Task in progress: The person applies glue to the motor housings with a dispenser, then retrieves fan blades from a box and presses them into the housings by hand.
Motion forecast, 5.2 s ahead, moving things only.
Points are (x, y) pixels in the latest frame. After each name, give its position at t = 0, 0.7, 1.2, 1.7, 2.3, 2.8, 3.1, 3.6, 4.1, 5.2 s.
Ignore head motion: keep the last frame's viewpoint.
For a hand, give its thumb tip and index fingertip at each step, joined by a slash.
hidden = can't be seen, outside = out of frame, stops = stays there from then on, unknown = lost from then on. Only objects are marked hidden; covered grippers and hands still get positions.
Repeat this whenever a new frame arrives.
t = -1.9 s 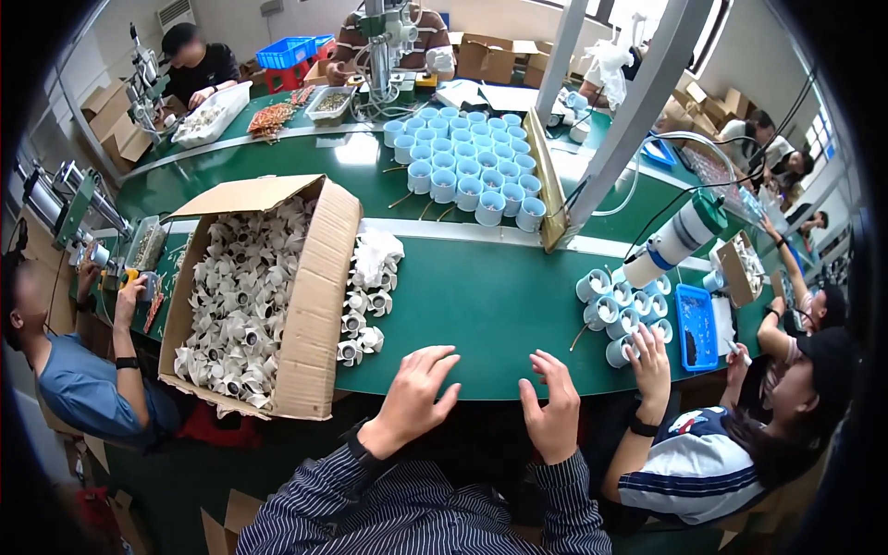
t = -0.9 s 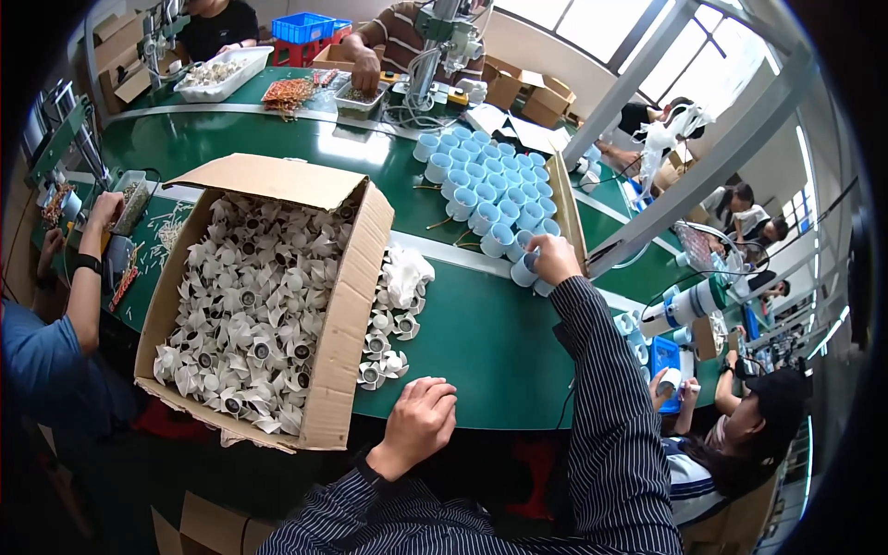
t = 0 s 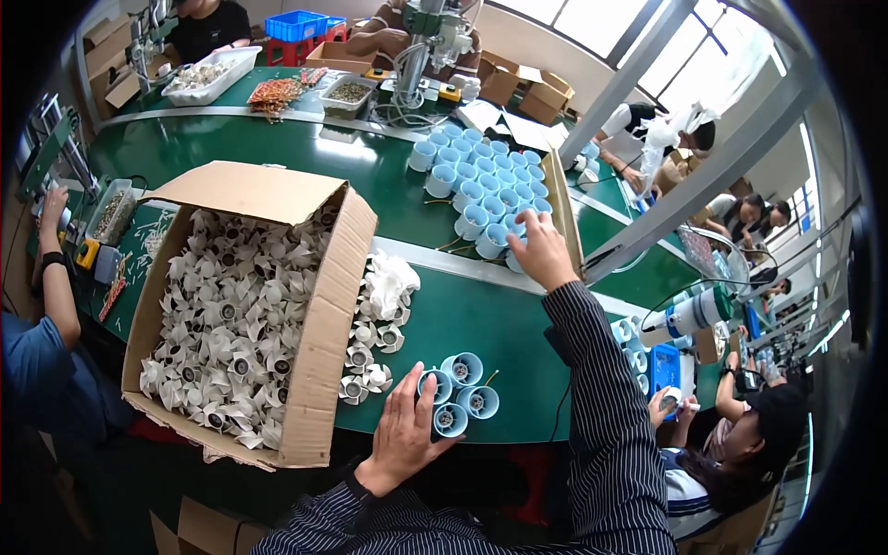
bunch of light blue motor housings: (457, 394) (460, 392) (457, 395) (458, 391) (445, 396) (448, 395) (440, 396) (445, 394) (431, 390) (422, 393)
bunch of light blue motor housings: (508, 244) (502, 243) (505, 269) (497, 355) (507, 388) (515, 389) (506, 399) (503, 408) (491, 403) (501, 406)
left hand: (459, 434)/(433, 375) (462, 432)/(432, 375) (460, 432)/(432, 374) (457, 428)/(430, 367) (489, 431)/(477, 366) (482, 429)/(473, 364) (466, 431)/(474, 369) (478, 431)/(480, 370) (468, 435)/(472, 367) (487, 424)/(470, 369)
right hand: (511, 243)/(516, 223) (509, 236)/(502, 211) (511, 262)/(497, 255) (506, 362)/(488, 352) (516, 396)/(504, 379) (493, 384)/(495, 348) (482, 398)/(489, 361) (485, 392)/(497, 363) (475, 385)/(486, 360) (546, 240)/(544, 219)

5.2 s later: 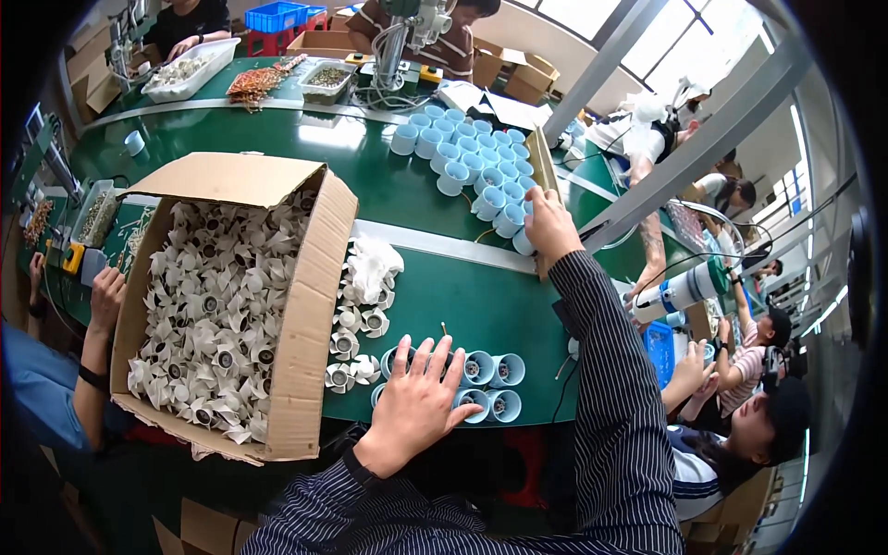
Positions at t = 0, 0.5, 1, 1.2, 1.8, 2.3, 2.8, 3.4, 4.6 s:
bunch of light blue motor housings: (524, 228) (507, 235) (528, 282) (536, 322) (545, 377) (544, 383) (539, 384) (547, 388) (547, 388)
bunch of light blue motor housings: hidden hidden hidden hidden (522, 225) (522, 225) (522, 225) (522, 225) (532, 320)
right hand: (530, 218)/(528, 197) (509, 221)/(503, 203) (529, 275)/(523, 266) (542, 321)/(536, 310) (540, 385)/(541, 377) (535, 391)/(538, 378) (523, 363)/(527, 338) (538, 330)/(541, 306) (533, 317)/(531, 306)

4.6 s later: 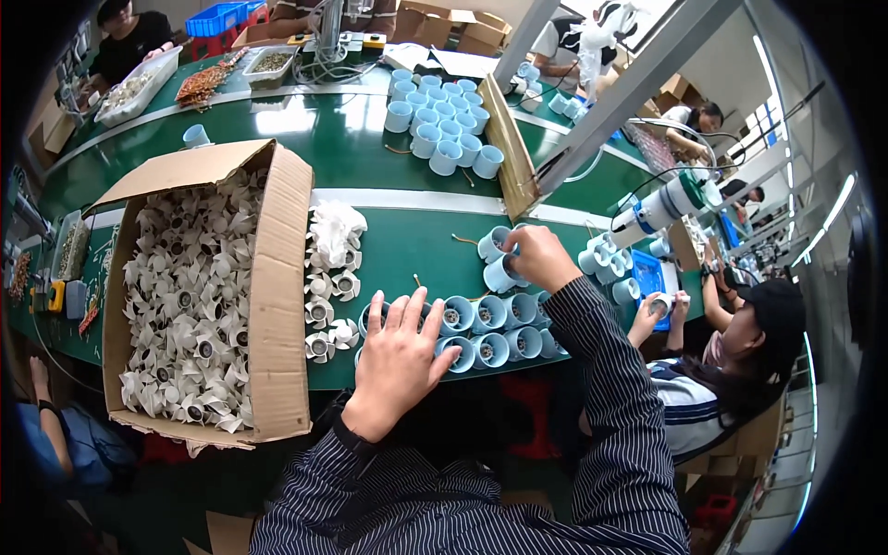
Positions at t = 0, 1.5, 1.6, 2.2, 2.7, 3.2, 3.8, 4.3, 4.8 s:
bunch of light blue motor housings: (465, 154) (470, 175) (474, 178) (458, 259) (462, 265) stops
light blue motor housing: (523, 344) (523, 344) (523, 344) (523, 344) (523, 344) (523, 344) (523, 344) (499, 383) (498, 396)
right hand: (511, 259)/(507, 249) (472, 165)/(461, 141) (471, 168)/(465, 157) (465, 265)/(456, 253) (432, 248)/(441, 220) (433, 248)/(441, 223) (424, 260)/(427, 224) (458, 182)/(459, 167) (547, 248)/(544, 235)

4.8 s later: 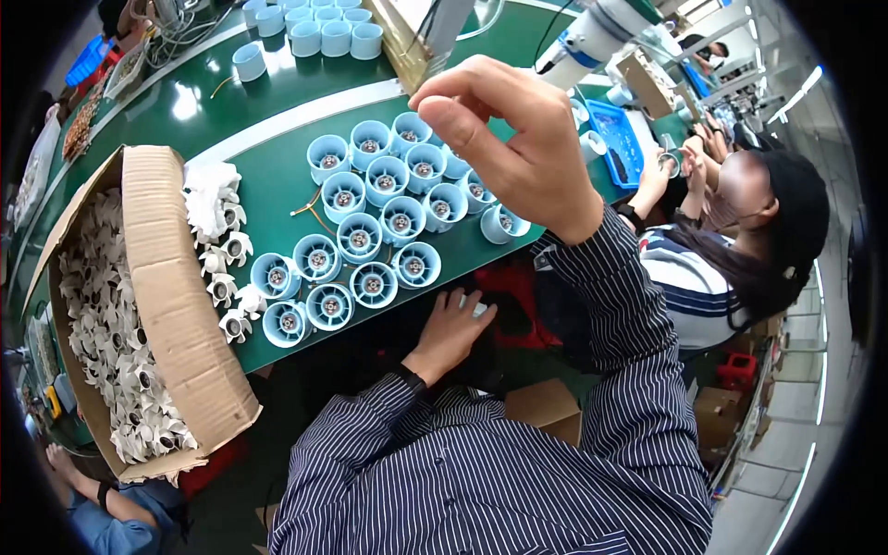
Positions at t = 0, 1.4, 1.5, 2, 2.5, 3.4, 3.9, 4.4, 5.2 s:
light blue motor housing: (472, 304) (463, 249) stops
bunch of light blue motor housings: hidden hidden hidden (305, 41) (355, 50) (282, 121) (299, 190) stops
left hand: (475, 327)/(491, 299) (455, 351)/(455, 326) (445, 357)/(443, 332) (444, 382)/(440, 353) (262, 408)/(243, 389) (253, 392)/(236, 378) (252, 392)/(236, 377) (250, 390)/(234, 375) (323, 380)/(273, 335)
right hand: (429, 111)/(424, 95) (526, 238)/(529, 197) (523, 221)/(521, 184) (368, 60)/(368, 51) (365, 40)/(363, 33) (286, 116)/(289, 106) (300, 188)/(301, 172) (269, 212)/(256, 162) (358, 195)/(333, 117)

